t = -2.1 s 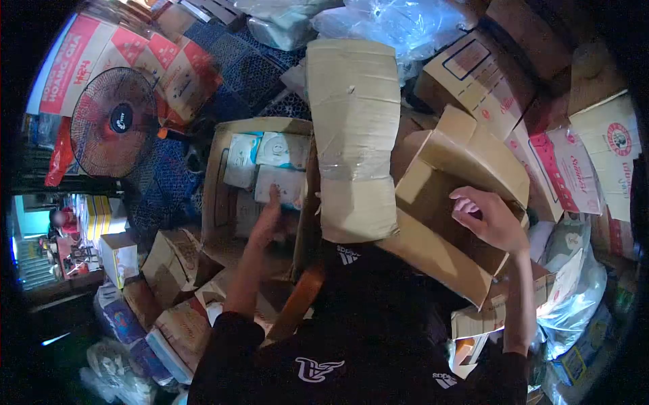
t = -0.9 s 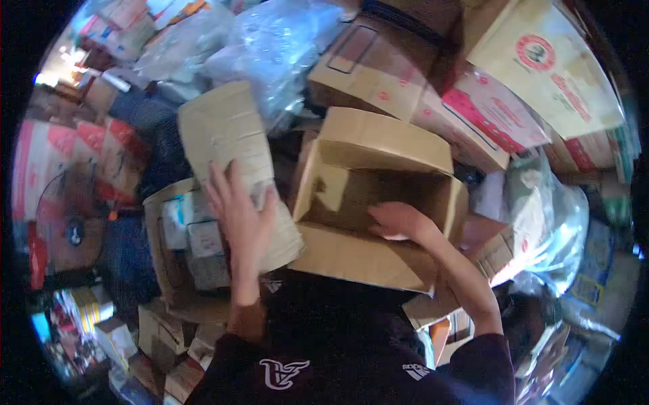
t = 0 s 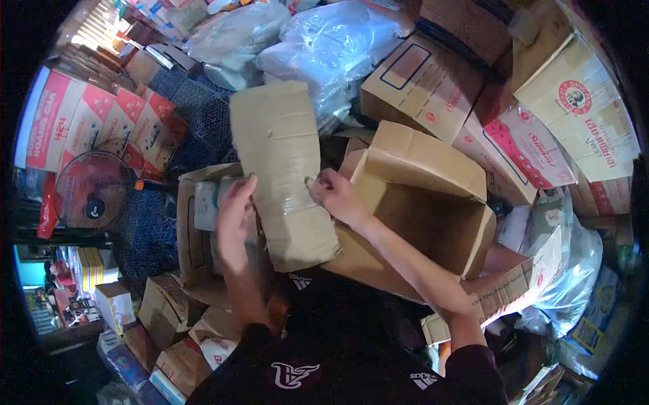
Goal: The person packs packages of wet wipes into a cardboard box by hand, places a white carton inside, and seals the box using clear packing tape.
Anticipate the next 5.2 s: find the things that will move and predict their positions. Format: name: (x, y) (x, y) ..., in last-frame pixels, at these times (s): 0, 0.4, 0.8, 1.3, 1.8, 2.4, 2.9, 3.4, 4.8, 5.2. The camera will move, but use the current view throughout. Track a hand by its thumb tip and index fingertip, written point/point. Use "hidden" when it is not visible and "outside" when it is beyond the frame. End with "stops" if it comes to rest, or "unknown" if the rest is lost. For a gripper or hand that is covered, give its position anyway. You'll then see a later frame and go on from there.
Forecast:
white and teal wet wipes pack: (237, 226) (237, 226) (237, 226) (243, 225) (214, 222) (416, 214) (427, 225) (433, 216) stops
white and teal wet wipes pack: (230, 189) (230, 189) (230, 189) (230, 189) (230, 189) (230, 189) (230, 189) (230, 189) (233, 206) (320, 212)
left hand: (254, 180)/(253, 181) (265, 173)/(259, 178) (227, 192)/(228, 189) (240, 231)/(240, 230) (215, 226)/(203, 222) (408, 239)/(389, 198) (395, 262)/(385, 236) (388, 256)/(383, 237) (223, 214)/(228, 213) (290, 262)/(291, 260)
right hand: (311, 182)/(316, 181) (322, 175)/(328, 167) (335, 176)/(338, 166) (376, 205)/(373, 204) (381, 218)/(378, 215) (418, 212)/(437, 195) (431, 227)/(437, 222) (423, 228)/(414, 216) (405, 245)/(404, 228) (422, 229)/(392, 203)

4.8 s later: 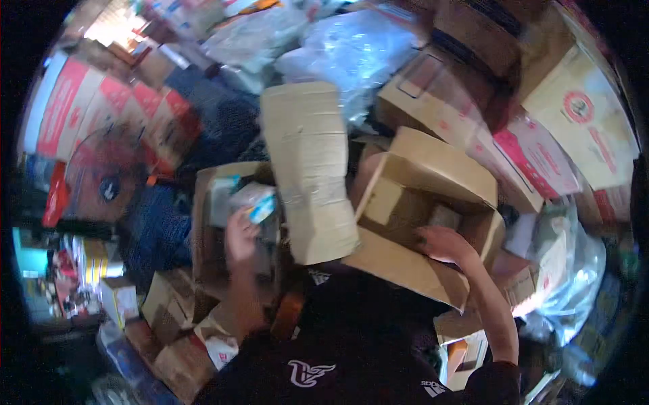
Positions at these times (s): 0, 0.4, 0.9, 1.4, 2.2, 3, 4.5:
white and teal wet wipes pack: (253, 202) (355, 203) (434, 215) (418, 215) stops
white and teal wet wipes pack: (222, 200) (222, 200) (222, 200) (222, 200) (225, 202) (215, 184) (393, 209)
left hand: (243, 210)/(247, 209) (320, 251)/(319, 250) (405, 256)/(398, 252) (401, 249)/(396, 247) (224, 218)/(227, 219) (223, 220)/(205, 203) (404, 241)/(402, 238)
right hand: (420, 246)/(418, 230) (443, 222)/(414, 200) (426, 219)/(448, 206) (419, 225)/(421, 219) (427, 245)/(423, 234) (427, 243)/(421, 228) (392, 215)/(406, 215)

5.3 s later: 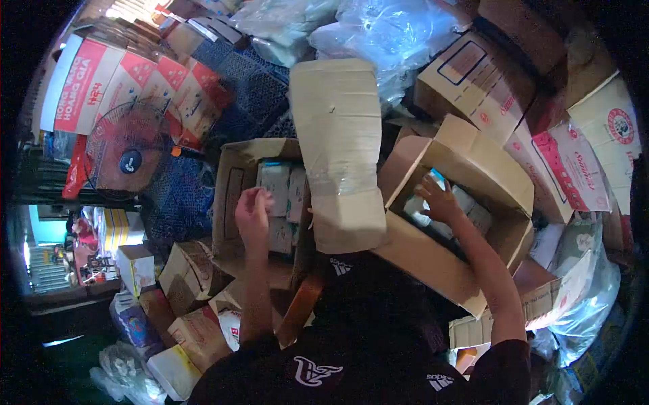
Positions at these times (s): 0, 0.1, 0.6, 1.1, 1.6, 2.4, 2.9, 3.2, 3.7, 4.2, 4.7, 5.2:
white and teal wet wipes pack: (274, 188) (274, 188) (272, 188) (259, 187) (492, 212) (481, 230) (483, 221) stops
white and teal wet wipes pack: (297, 194) (297, 194) (297, 194) (297, 194) (297, 194) (297, 194) (297, 194) (263, 185) (267, 198) (461, 200) (453, 211) (454, 209)
white and teal wet wipes pack: hidden hidden hidden hidden hidden hidden hidden hidden hidden hidden (303, 227) (290, 230)
left hand: (263, 190)/(263, 190) (262, 185)/(262, 189) (281, 198)/(269, 195) (244, 218)/(251, 199) (455, 265)/(452, 241) (440, 267)/(442, 248) (258, 183)/(262, 172) (278, 194)/(280, 194) (269, 202)/(265, 196) (446, 251)/(439, 207) (434, 269)/(435, 250) (304, 203)/(306, 195)
right hand: (422, 213)/(417, 190) (427, 215)/(422, 193) (461, 244)/(461, 227) (451, 217)/(446, 206) (483, 232)/(507, 214) (478, 233)/(478, 225) (464, 242)/(460, 233) (470, 234)/(465, 218) (470, 249)/(469, 235) (473, 229)/(470, 196) (454, 216)/(462, 219) (465, 216)/(474, 218)

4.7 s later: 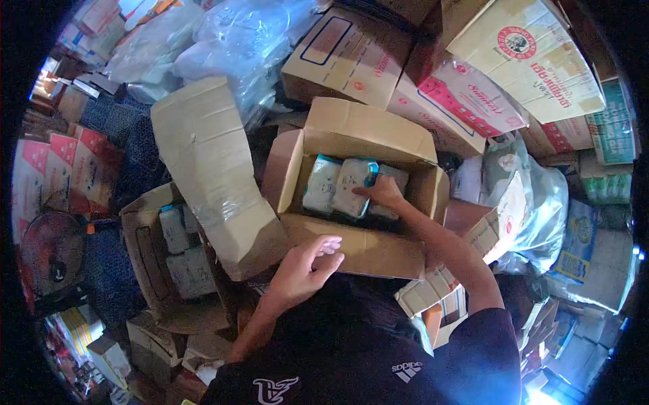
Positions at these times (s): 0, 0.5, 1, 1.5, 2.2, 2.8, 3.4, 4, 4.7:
white and teal wet wipes pack: (201, 269) (206, 270) (209, 270) (203, 277) (248, 222) (331, 182) (319, 181) stops
left hand: (343, 259)/(338, 239) (191, 247)/(193, 237) (214, 261)/(200, 241) (203, 282)/(201, 265) (197, 272)/(199, 237) (349, 258)/(349, 251) (349, 255)/(349, 251) (348, 267)/(352, 264) (373, 270)/(374, 269)
right hand: (356, 193)/(367, 192) (369, 188)/(379, 186) (372, 219)/(369, 209) (365, 220)/(363, 210) (324, 303)/(315, 223) (334, 181)/(338, 156) (329, 179)/(325, 156) (321, 207)/(307, 188) (486, 254)/(494, 244)

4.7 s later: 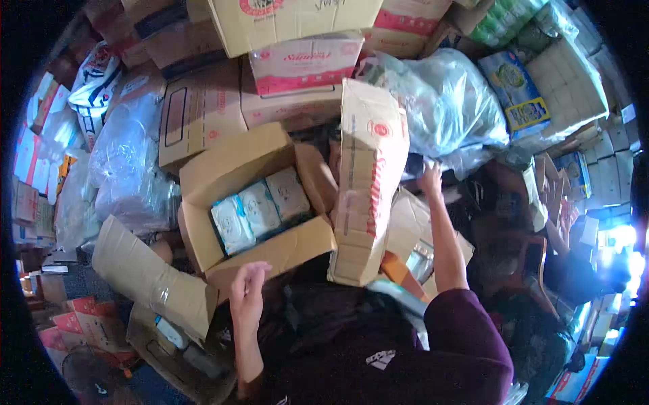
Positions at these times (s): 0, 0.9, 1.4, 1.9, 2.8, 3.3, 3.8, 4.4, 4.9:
white and teal wet wipes pack: (203, 361) hidden hidden (198, 358) (126, 351) (269, 187) (278, 190) (283, 181) (283, 181)
white and teal wet wipes pack: hidden hidden hidden (198, 332) (198, 332) (198, 332) (198, 332) (198, 332) (170, 333)
left hand: (258, 269)/(265, 267) (248, 267)/(257, 266) (236, 299)/(241, 289) (192, 355)/(190, 357) (121, 353)/(122, 345) (251, 237)/(235, 225) (235, 281)/(228, 265) (200, 326)/(195, 330) (206, 323)/(194, 320)
right hand: (423, 172)/(424, 158) (435, 169)/(440, 154) (445, 145)/(449, 134) (386, 69)/(380, 55) (233, 191)/(223, 190) (254, 196)/(259, 164) (264, 206)/(253, 191) (260, 220)/(250, 208) (262, 236)/(256, 231)

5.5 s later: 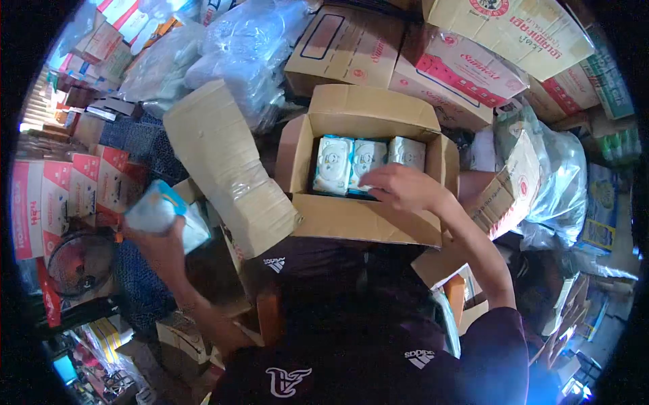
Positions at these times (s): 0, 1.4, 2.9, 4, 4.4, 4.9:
white and teal wet wipes pack: (167, 217) (366, 165) (373, 160) stops
white and teal wet wipes pack: hidden hidden (181, 236) (328, 161) (328, 159) (336, 159)
left hand: (177, 216)/(134, 213) (240, 193)/(255, 183) (188, 236)/(165, 224) (161, 247)/(173, 245) (184, 225)/(180, 224) (202, 216)/(205, 213)
right hand: (373, 196)/(364, 183) (362, 175)/(353, 156) (370, 168)/(358, 157) (329, 157)/(329, 157) (332, 179)/(321, 159) (361, 185)/(348, 154)

